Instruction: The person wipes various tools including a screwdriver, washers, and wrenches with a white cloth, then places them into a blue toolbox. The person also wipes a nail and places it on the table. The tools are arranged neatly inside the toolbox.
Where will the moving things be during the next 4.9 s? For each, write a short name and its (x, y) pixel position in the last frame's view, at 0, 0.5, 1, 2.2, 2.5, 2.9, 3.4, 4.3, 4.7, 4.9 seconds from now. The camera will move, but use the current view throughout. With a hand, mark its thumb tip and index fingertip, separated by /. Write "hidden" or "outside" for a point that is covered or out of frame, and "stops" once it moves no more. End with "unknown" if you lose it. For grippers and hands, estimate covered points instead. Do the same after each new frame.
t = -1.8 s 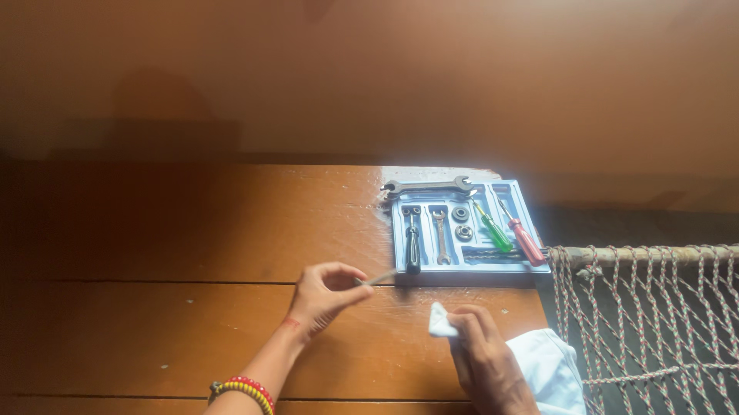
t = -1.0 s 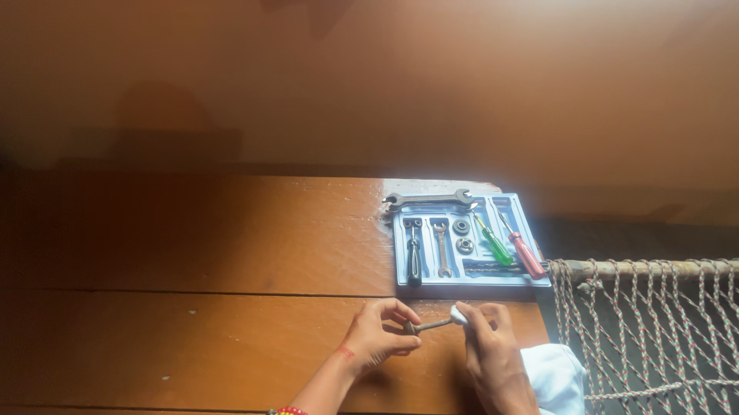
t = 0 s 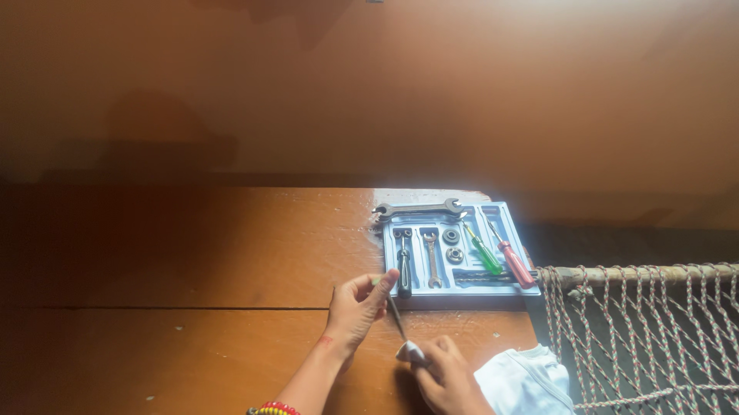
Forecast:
white cloth: (517, 383) (515, 346) stops
long metal nail with wide head: (395, 315) (457, 299) (481, 274) (486, 265) stops
green-handled screwdriver: (484, 252) (484, 252) (484, 252) (484, 252) (482, 251) (478, 246) (478, 239) (478, 232) stops
left hand: (397, 272)/(395, 291) (453, 278)/(446, 310) (444, 310)/(447, 294) (457, 317)/(446, 297) (457, 302)/(449, 279) (461, 296)/(451, 277) (460, 295)/(453, 279) (459, 294)/(455, 272) stops
right hand: (418, 371)/(407, 349) (439, 318)/(449, 291) (505, 292)/(512, 297) (491, 272)/(500, 263) (482, 276)/(497, 267) (477, 272)/(491, 270) (471, 270)/(485, 272) (502, 266)/(518, 266) stops

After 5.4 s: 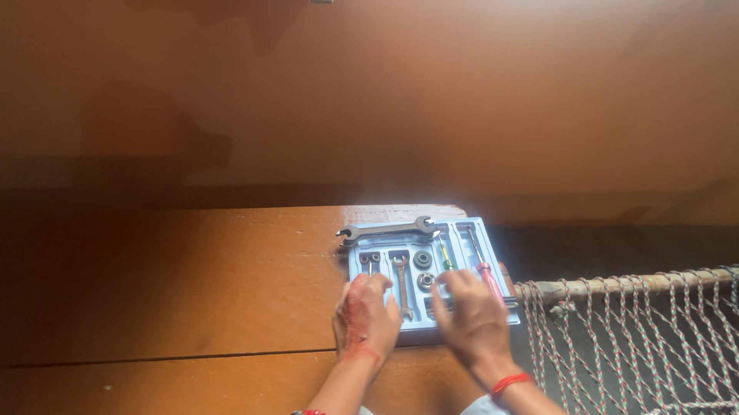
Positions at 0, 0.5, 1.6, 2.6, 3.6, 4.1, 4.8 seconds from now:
black-handled screwdriver: (375, 291) (374, 288) (368, 281) (369, 274) stops
left hand: (391, 298)/(388, 285) (373, 303)/(368, 300) (376, 302)/(369, 293) (413, 320)/(415, 299) (399, 309)/(403, 296) (401, 314)/(403, 305) (404, 312)/(406, 304)
right hand: (434, 290)/(441, 288) (380, 303)/(385, 297) (429, 294)/(428, 284) (451, 289)/(437, 271) (409, 296)/(411, 291) (414, 291)/(413, 283) (450, 269)/(449, 260)

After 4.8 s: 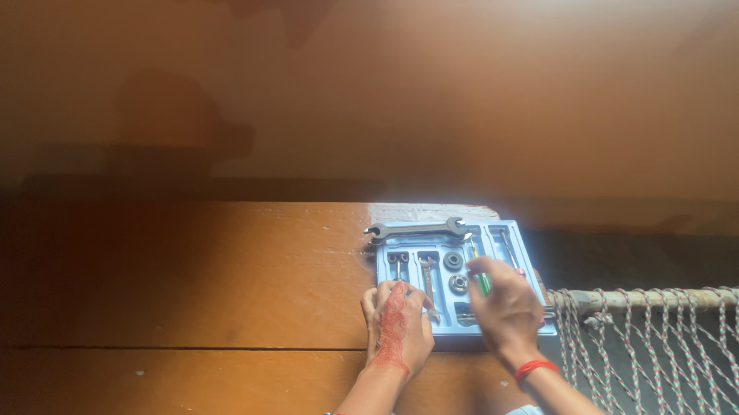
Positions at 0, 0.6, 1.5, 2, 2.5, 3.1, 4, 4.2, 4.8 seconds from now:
long metal nail with wide head: hidden (484, 316) (484, 316) (484, 316) (481, 318) (511, 269) (515, 262) (514, 263) (507, 249)
pink-handled screwdriver: (521, 273) (520, 277) (540, 282) (547, 287) stops
left hand: (423, 318)/(426, 310) (451, 323)/(454, 315) (448, 324)/(449, 315) (445, 327)/(447, 318) (459, 330)/(458, 303) (502, 295)/(493, 290) (469, 312)/(453, 261) (462, 318)/(447, 264) (449, 306)/(431, 258)
right hand: (473, 276)/(471, 267) (511, 286)/(528, 281) (508, 299)/(507, 287) (520, 330)/(502, 315) (510, 326)/(500, 319) (507, 255)/(500, 243) (505, 242)/(507, 233) (505, 242)/(508, 232) (504, 266)/(508, 232)

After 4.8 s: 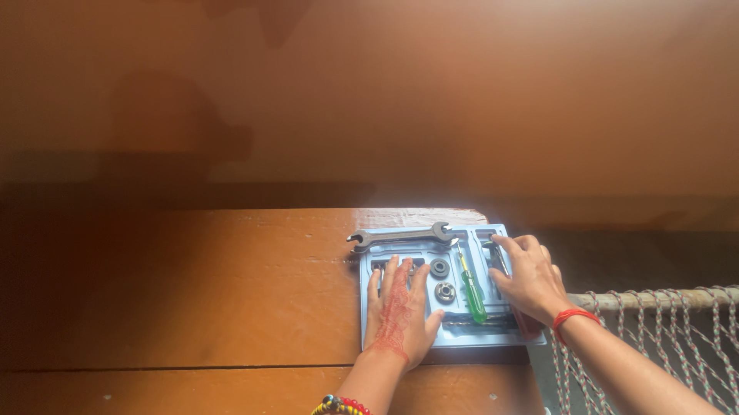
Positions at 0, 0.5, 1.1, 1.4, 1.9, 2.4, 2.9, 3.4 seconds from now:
left hand: (440, 314)/(421, 266) (402, 320)/(382, 274) (404, 319)/(378, 274) (403, 321)/(381, 276) (404, 322)/(380, 277) (402, 323)/(380, 278) (401, 322)/(379, 277) (360, 298)/(346, 280)
right hand: (494, 272)/(497, 238) (496, 278)/(509, 267) (467, 279)/(474, 270) (437, 302)/(446, 282) (441, 301)/(443, 295) (438, 301)/(450, 279) (450, 286)/(463, 268) (521, 297)/(520, 288)

